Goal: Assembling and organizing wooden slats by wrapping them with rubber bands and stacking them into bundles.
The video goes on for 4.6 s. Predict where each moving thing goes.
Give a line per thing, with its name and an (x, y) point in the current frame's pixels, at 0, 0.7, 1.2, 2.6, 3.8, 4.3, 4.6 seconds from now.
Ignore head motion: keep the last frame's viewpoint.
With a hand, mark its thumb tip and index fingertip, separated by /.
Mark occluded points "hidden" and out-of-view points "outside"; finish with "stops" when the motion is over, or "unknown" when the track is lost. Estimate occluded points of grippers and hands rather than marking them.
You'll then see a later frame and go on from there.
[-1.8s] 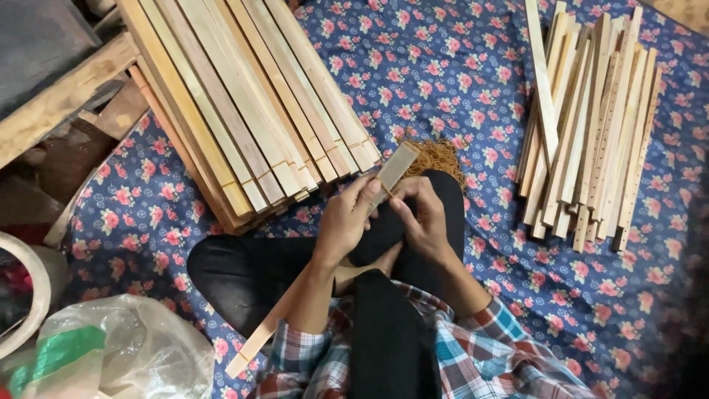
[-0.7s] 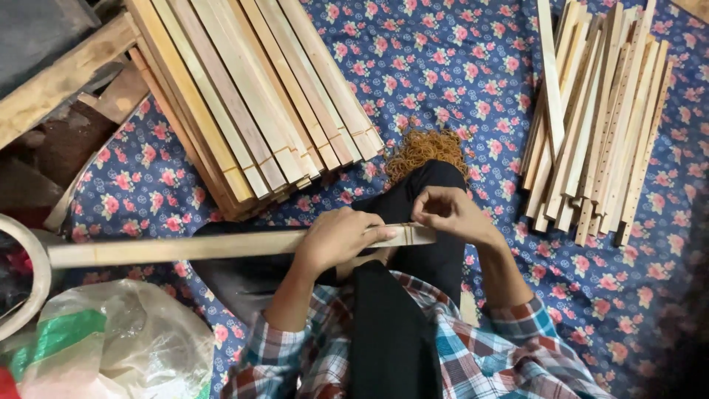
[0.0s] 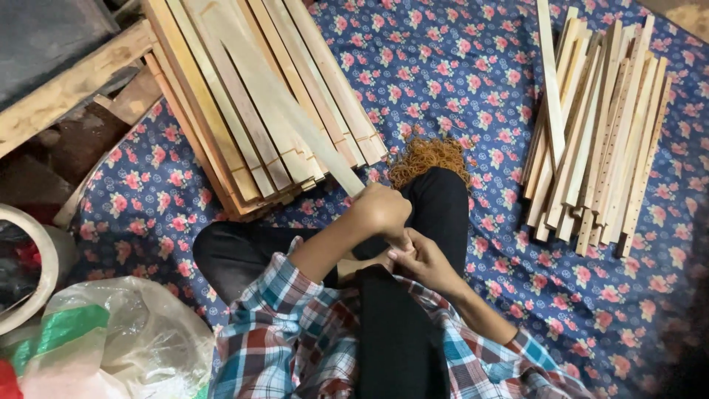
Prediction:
grey-beige wooden slat bundle: (294, 122) (319, 51) (309, 67) stops
pale yellow wooden slat bundle: hidden hidden hidden (565, 134) (446, 187) (449, 189) (442, 195)
left hand: (403, 242)/(386, 228) (370, 149)/(372, 134) (360, 149)/(359, 134) (503, 221)/(503, 212) (447, 201)/(437, 201) (447, 221)/(434, 205) (413, 240)/(414, 218)
right hand: (386, 256)/(390, 249) (359, 157)/(365, 149) (355, 131)/(360, 146) (515, 209)/(515, 212) (497, 182)/(498, 179) (422, 265)/(425, 273) (474, 183)/(462, 190)

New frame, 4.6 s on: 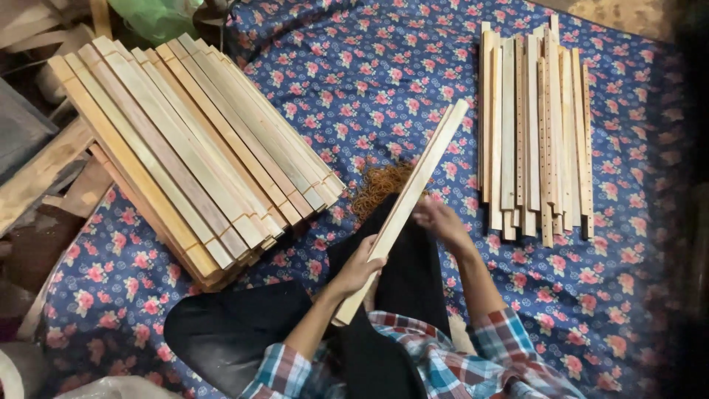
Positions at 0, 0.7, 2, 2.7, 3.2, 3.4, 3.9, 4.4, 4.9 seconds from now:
pale yellow wooden slat bundle: (401, 213) (311, 297) (308, 299) (309, 297) (307, 295) (308, 294) (304, 294) (299, 305) (274, 312)
rubber band: hidden hidden hidden hidden (412, 177) (397, 175) (405, 172) (389, 195) (353, 251)
left hand: (384, 263)/(381, 240) (322, 311)/(306, 273) (322, 303)/(316, 276) (366, 219)/(364, 220) (369, 223)/(366, 228) (368, 225)/(367, 230) (364, 230)/(365, 231) (363, 243)/(367, 242) (322, 234)/(327, 235)
right hand: (426, 197)/(420, 204) (362, 222)/(370, 219) (365, 222)/(376, 218) (375, 222)/(378, 219) (410, 179)/(410, 175) (397, 178)/(398, 175) (407, 174)/(406, 168) (388, 217)/(383, 186) (366, 301)/(374, 309)

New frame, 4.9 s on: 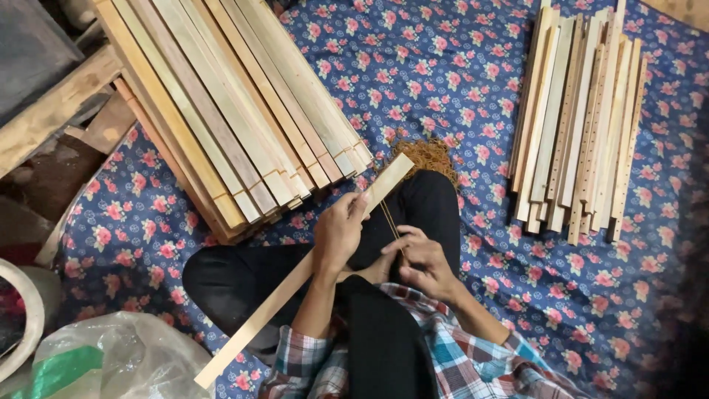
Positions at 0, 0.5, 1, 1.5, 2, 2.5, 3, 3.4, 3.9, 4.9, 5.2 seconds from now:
pale yellow wooden slat bundle: (305, 270) (323, 290) (302, 298) (217, 222) (260, 145) (310, 153) (351, 245) (350, 252) (341, 262) (336, 271) (335, 271)
rubber band: (390, 219) (396, 209) (400, 224) (406, 252) (377, 269) (346, 286) (245, 358) (253, 345) (252, 349) (242, 348) (241, 351)
left hand: (362, 198)/(363, 200) (378, 223)/(379, 221) (381, 238)/(378, 234) (379, 242)/(374, 249) (395, 243)/(382, 233) (320, 164)/(325, 149) (359, 262)/(337, 239) (355, 263)/(340, 243) (419, 190)/(408, 197) (417, 201)/(410, 207) (417, 203)/(410, 208)
right hand: (399, 271)/(404, 280) (426, 200)/(421, 181) (405, 214)/(406, 190) (411, 273)/(418, 264) (380, 268)/(388, 265) (355, 285)/(344, 275) (460, 152)/(463, 121) (446, 161)/(449, 138) (436, 170)/(437, 156) (471, 164)/(479, 162) (476, 156)/(481, 150)

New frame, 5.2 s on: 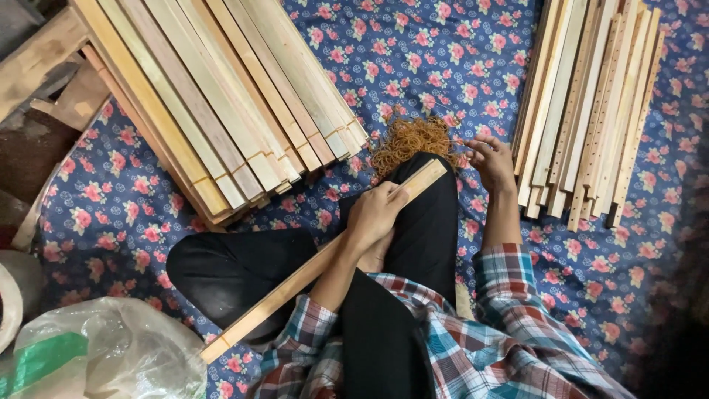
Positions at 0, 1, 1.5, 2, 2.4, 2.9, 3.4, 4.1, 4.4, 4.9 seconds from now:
pale yellow wooden slat bundle: (323, 260) (293, 270) (302, 290) (227, 241) (205, 156) (249, 130) (270, 39) (239, 46) (245, 45) (263, 59)
rubber band: (225, 341) (210, 384) (199, 393) (55, 239) (54, 89) (135, 44) outside outside outside outside
rubber band: (459, 144) (387, 216) (395, 200) (394, 252) (387, 252) (360, 186) (336, 129) (323, 134) (318, 136) (309, 139)
left hand: (410, 192)/(402, 196) (360, 174)/(356, 173) (382, 213)/(380, 207) (379, 251)/(377, 256) (384, 249)/(370, 236) (383, 244)/(372, 232) (360, 173)/(360, 150) (319, 126)/(310, 125) (311, 129)/(307, 126) (383, 178)/(390, 158)
right hand: (473, 141)/(478, 135) (406, 265)/(409, 272) (437, 187)/(418, 183) (414, 248)/(408, 240) (380, 265)/(379, 257) (364, 263)/(382, 256) (352, 189)/(352, 179) (300, 159)/(306, 139) (298, 163)/(305, 138) (373, 181)/(373, 169)

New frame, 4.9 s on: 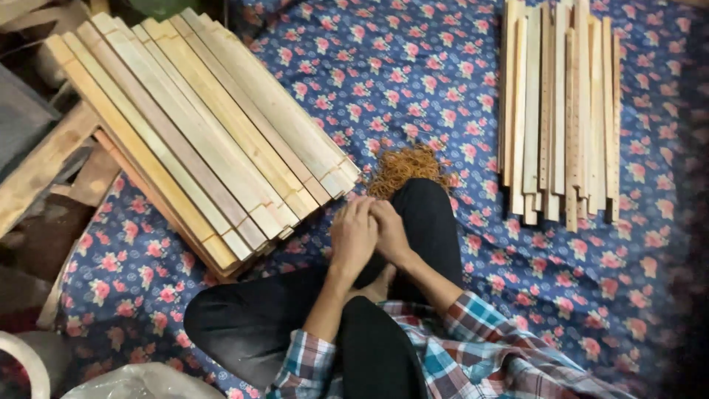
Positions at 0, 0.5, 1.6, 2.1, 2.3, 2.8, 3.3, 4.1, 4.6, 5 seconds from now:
orange-tan wooden slat bundle: (520, 105) (519, 117) (467, 158) (468, 165) (453, 181) (334, 272) (319, 298) (321, 296) (318, 305) (321, 304)
left hand: (370, 220)/(373, 200) (493, 240)/(494, 227) (467, 208)/(462, 204) (469, 213)/(458, 209) (448, 231)/(440, 225) (289, 337)/(284, 320) (368, 251)/(362, 230) (375, 257)/(364, 237) (408, 221)/(405, 226) (407, 231)/(404, 235)
right hand: (362, 223)/(360, 212) (525, 207)/(523, 213) (509, 175)/(503, 182) (455, 259)/(473, 272) (471, 210)/(456, 221) (390, 213)/(394, 209) (370, 238)/(376, 231) (425, 199)/(429, 181) (452, 192)/(426, 192) (454, 186)/(456, 186)

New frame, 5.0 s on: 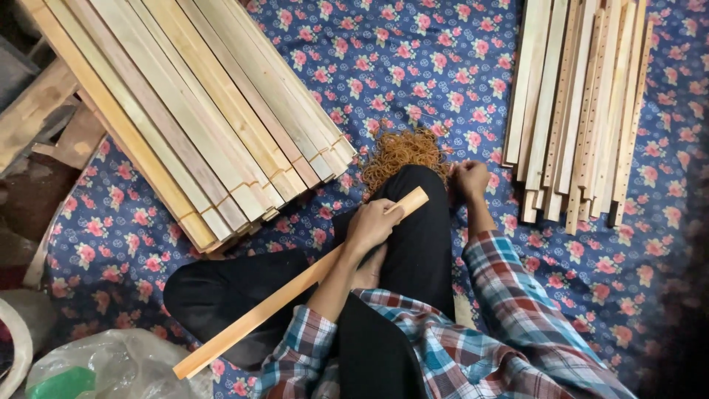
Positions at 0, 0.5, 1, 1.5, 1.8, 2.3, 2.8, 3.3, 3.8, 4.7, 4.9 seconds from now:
orange-tan wooden slat bundle: (301, 283) (299, 286) (295, 296) (293, 301) (289, 304) (294, 317) (190, 299) (188, 174) (263, 158) (348, 194) (341, 235)
rubber band: (452, 170) (452, 169) (433, 181) (386, 212) (367, 239) (375, 226) (372, 262) (362, 271) (365, 278) (250, 340) (240, 353)
left hand: (401, 211)/(397, 214) (397, 217)/(395, 216) (392, 226)/(389, 222) (380, 218)/(379, 213) (340, 205)/(340, 192) (364, 241)/(364, 221) (357, 271)/(346, 247) (368, 293)/(362, 232) (274, 153)/(286, 138) (334, 240)/(312, 219) (340, 258)/(321, 240)
right hand: (458, 164)/(461, 164) (456, 166)/(454, 160) (432, 186)/(437, 161) (400, 226)/(398, 204) (401, 284)/(409, 294) (401, 202)/(393, 184) (390, 262)/(384, 249) (364, 297)/(368, 286) (364, 280)/(358, 267) (450, 127)/(470, 77) (445, 129)/(464, 90)

